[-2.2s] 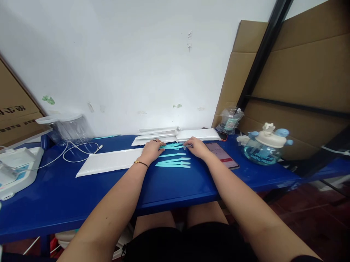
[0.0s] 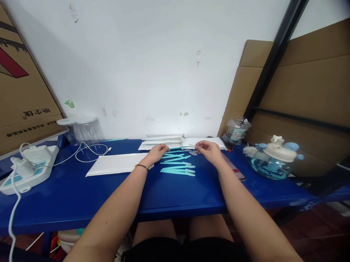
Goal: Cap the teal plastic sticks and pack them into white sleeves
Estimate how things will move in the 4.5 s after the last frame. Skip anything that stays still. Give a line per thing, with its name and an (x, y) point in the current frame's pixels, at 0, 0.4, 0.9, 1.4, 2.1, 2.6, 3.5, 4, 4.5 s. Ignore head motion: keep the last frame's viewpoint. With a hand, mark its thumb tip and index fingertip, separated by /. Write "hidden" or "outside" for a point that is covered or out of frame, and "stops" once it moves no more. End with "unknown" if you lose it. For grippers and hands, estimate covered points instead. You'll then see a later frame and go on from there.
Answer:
teal plastic stick: (176, 149) (177, 149) (181, 157) (181, 163) (179, 164) (179, 164) hidden hidden hidden
teal plastic stick: hidden hidden hidden (178, 152) (176, 153) (179, 153) (180, 164) (186, 166) (186, 166)
small clear plastic cap: (192, 148) (192, 148) (190, 156) hidden hidden hidden hidden hidden hidden
small clear plastic cap: hidden hidden hidden (193, 153) (195, 148) (194, 151) (192, 164) (198, 168) (198, 168)
left hand: (169, 147)/(168, 152) (170, 147)/(169, 152) (174, 156)/(170, 160) (174, 160)/(173, 160) (168, 156)/(169, 158) (168, 155)/(169, 157) (173, 156)/(172, 160) (174, 160)/(174, 159) (167, 153)/(166, 155)
right hand: (196, 147)/(196, 147) (195, 148)/(195, 148) (193, 156)/(192, 156) (195, 157)/(194, 157) (197, 147)/(198, 147) (197, 150)/(198, 150) (192, 160)/(193, 161) (196, 155)/(193, 155) (194, 154)/(192, 151)

